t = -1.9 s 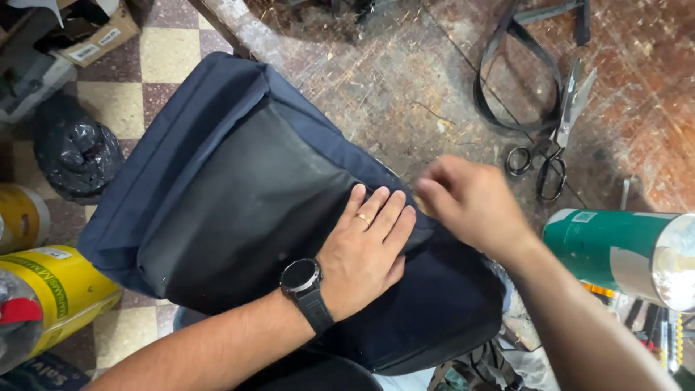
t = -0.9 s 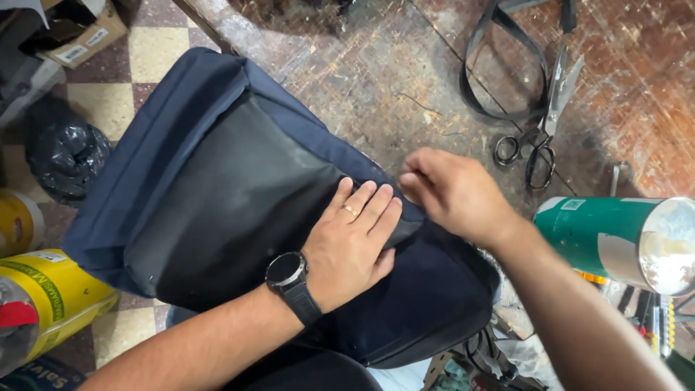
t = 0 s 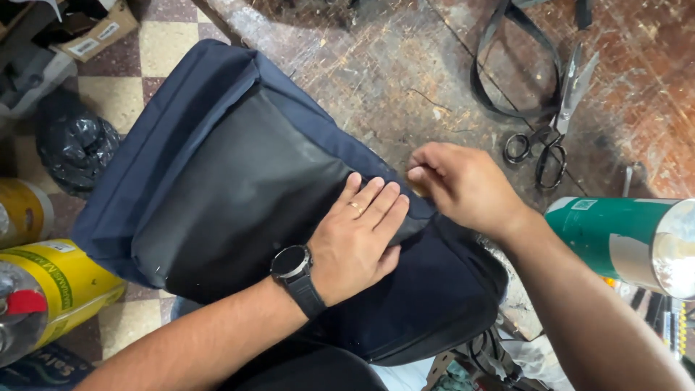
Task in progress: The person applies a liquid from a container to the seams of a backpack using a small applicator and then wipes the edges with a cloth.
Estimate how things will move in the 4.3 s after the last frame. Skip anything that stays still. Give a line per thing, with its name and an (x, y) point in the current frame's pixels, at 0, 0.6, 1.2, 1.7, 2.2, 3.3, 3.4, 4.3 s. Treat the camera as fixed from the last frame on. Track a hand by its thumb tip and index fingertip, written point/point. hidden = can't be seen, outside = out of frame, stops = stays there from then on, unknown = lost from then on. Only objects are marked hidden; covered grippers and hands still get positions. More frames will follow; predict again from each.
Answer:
small tan round applicator pad: (418, 187) (395, 170) (400, 169) (400, 174) (379, 159) (389, 170) (375, 156) (383, 163)
right hand: (414, 171)/(420, 176) (391, 153)/(396, 158) (396, 157)/(402, 162) (393, 161)/(398, 164) (376, 145)/(374, 149) (402, 157)/(392, 168) (372, 144)/(373, 146) (380, 151)/(377, 153)

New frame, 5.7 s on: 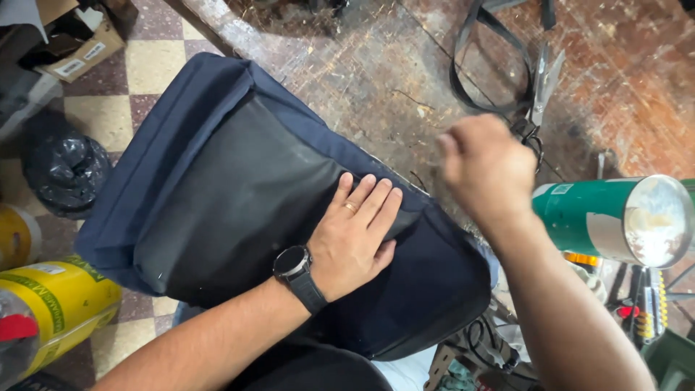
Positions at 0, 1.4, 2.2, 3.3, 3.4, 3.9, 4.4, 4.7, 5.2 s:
small tan round applicator pad: hidden (411, 197) hidden (403, 167) (405, 167) (392, 159) (393, 156) (409, 173) (392, 162)
left hand: (393, 238)/(402, 193) (390, 228)/(407, 207) (397, 235)/(407, 204) stops
right hand: (443, 139)/(451, 139) (423, 210)/(410, 198) (410, 200)/(404, 187) (399, 173)/(401, 166) (403, 174)/(402, 167) (391, 165)/(392, 162) (393, 157)/(392, 156) (412, 175)/(415, 176) (395, 168)/(399, 168)

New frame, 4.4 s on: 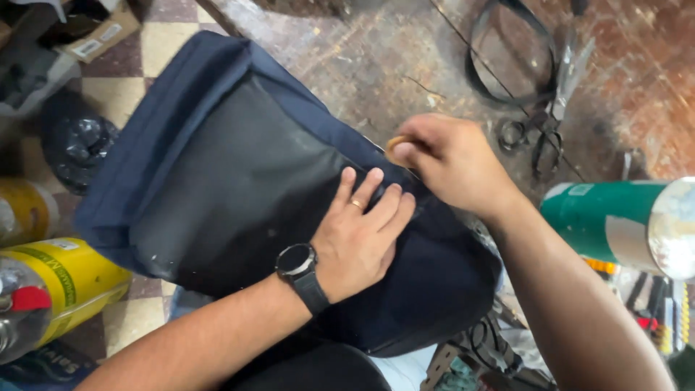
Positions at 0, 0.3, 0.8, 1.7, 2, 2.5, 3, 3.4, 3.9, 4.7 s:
small tan round applicator pad: (395, 147) (412, 165) (395, 153) (403, 157) (405, 158) (422, 176) (409, 164) (428, 182) (512, 214) (440, 201)
left hand: (398, 232)/(413, 196) (397, 231)/(412, 197) (397, 232)/(413, 198) (397, 233)/(412, 197) (397, 233)/(411, 197) (398, 235)/(412, 198) (396, 235)/(411, 198) (396, 236)/(412, 201) (385, 243)/(427, 210) (380, 243)/(435, 227)
right hand: (394, 148)/(394, 147) (415, 168)/(418, 169) (397, 160)/(402, 160) (399, 165)/(412, 168) (401, 166)/(406, 165) (421, 185)/(433, 186) (403, 174)/(423, 177) (426, 191)/(442, 194) (517, 217)/(508, 221) (445, 206)/(449, 219)

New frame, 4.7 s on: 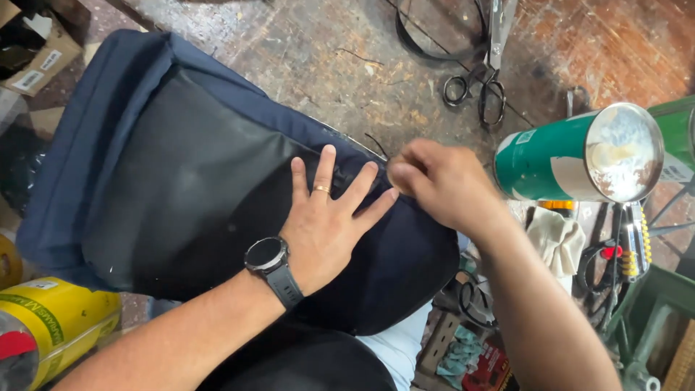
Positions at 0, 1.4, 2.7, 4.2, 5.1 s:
small tan round applicator pad: (395, 166) (446, 220) (428, 196) hidden (445, 218)
left hand: (345, 217)/(394, 192) (408, 259)/(436, 223) (413, 256)/(436, 223) (410, 257)/(436, 220) (400, 260)/(432, 225)
right hand: (401, 170)/(406, 182) (446, 211)/(454, 210) (426, 187)/(433, 189) (423, 185)/(431, 183) (457, 212)/(451, 216)

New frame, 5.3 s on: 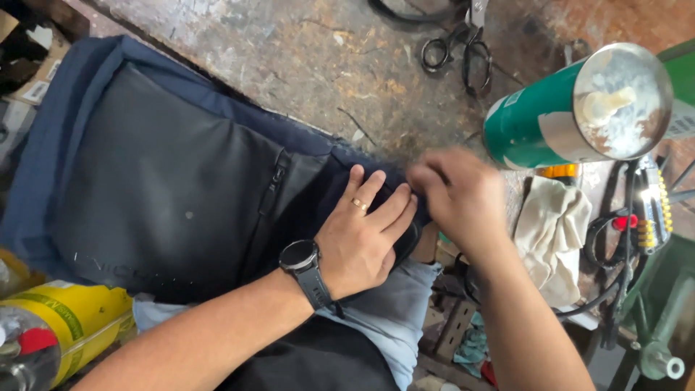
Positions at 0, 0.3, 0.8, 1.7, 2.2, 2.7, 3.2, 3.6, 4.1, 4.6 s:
small tan round applicator pad: hidden hidden hidden hidden hidden (392, 143) (368, 142) (350, 142) (328, 141) (359, 155)
right hand: (420, 170)/(418, 176) (401, 158)/(400, 162) (400, 159)/(402, 160) (401, 163)/(406, 164) (352, 137)/(357, 139) (393, 138)/(393, 147) (362, 146)/(368, 148) (370, 147)/(371, 149) (327, 140)/(329, 134) (356, 153)/(367, 147)

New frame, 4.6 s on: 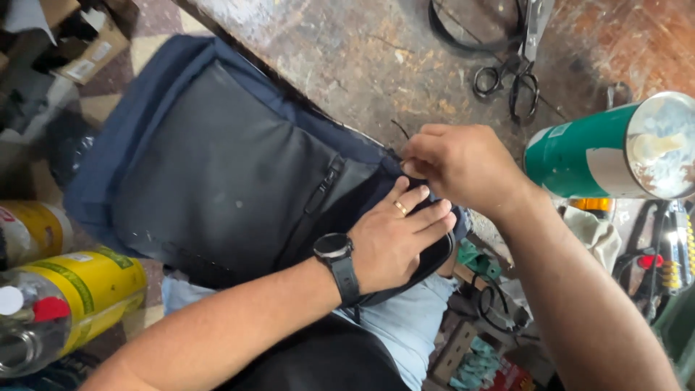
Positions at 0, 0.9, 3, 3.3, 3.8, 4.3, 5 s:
navy and black backpack: (258, 176) (258, 184) (266, 201) (272, 190) (253, 205) (263, 201) (261, 189)
small tan round applicator pad: (407, 167) hidden hidden hidden hidden (398, 263) (445, 187)
left hand: (423, 245)/(453, 219) (417, 248)/(452, 219) (458, 224)/(437, 191) (445, 204)/(436, 204) (383, 111)/(382, 109) (412, 205)/(414, 168) (404, 205)/(416, 161)
right hand: (405, 165)/(417, 160) (432, 165)/(434, 160) (513, 239)/(508, 245) (434, 264)/(427, 254) (412, 229)/(396, 235) (415, 233)/(404, 245) (456, 176)/(457, 163)

